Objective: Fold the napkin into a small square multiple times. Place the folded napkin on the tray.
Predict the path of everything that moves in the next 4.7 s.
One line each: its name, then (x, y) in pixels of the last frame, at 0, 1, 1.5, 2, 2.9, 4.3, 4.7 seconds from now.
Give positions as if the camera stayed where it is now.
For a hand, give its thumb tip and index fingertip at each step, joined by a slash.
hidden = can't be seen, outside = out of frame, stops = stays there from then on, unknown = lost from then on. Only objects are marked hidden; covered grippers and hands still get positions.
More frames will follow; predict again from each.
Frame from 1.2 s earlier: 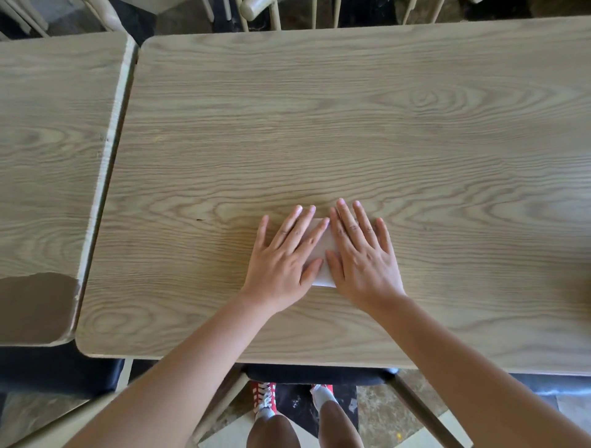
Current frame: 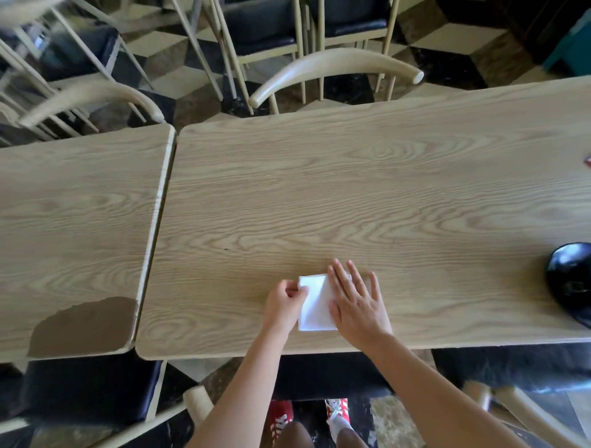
white folded napkin: (319, 302) (333, 297) outside hidden outside outside outside
left hand: (306, 288)/(303, 287) (281, 294)/(283, 274) outside unknown
right hand: (336, 302)/(336, 275) (371, 296)/(376, 290) outside unknown

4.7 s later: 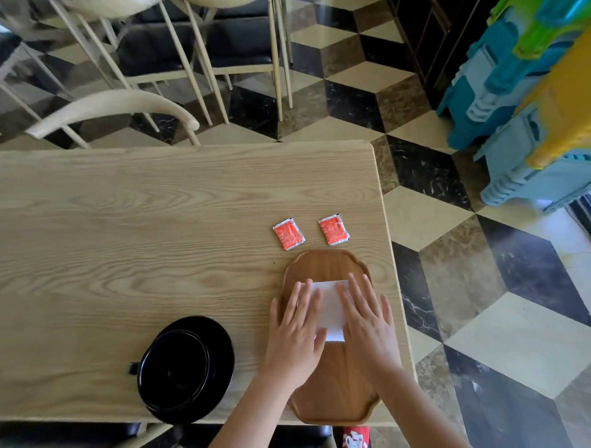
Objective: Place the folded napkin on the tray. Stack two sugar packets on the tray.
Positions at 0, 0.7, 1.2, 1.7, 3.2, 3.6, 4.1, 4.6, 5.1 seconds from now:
red sugar packet: (289, 234) (289, 234) (290, 235) (282, 241) (173, 318) (227, 359) (309, 371) (327, 385) (331, 374)
red sugar packet: (334, 230) (334, 230) (332, 227) (322, 219) (182, 288) (237, 331) (309, 360) (327, 381) (331, 370)
left hand: (323, 329)/(316, 291) (321, 311)/(318, 285) (282, 233)/(275, 221) (274, 246)/(279, 241) (159, 301)/(160, 316) (190, 329)/(188, 310) (278, 354)/(286, 355) (310, 370)/(311, 367) (312, 363)/(312, 356)
right hand: (356, 319)/(342, 276) (349, 304)/(348, 288) (329, 232)/(347, 224) (332, 223)/(330, 213) (260, 333)/(215, 288) (267, 313)/(260, 349) (335, 350)/(334, 362) (348, 377)/(343, 383) (352, 360)/(351, 359)

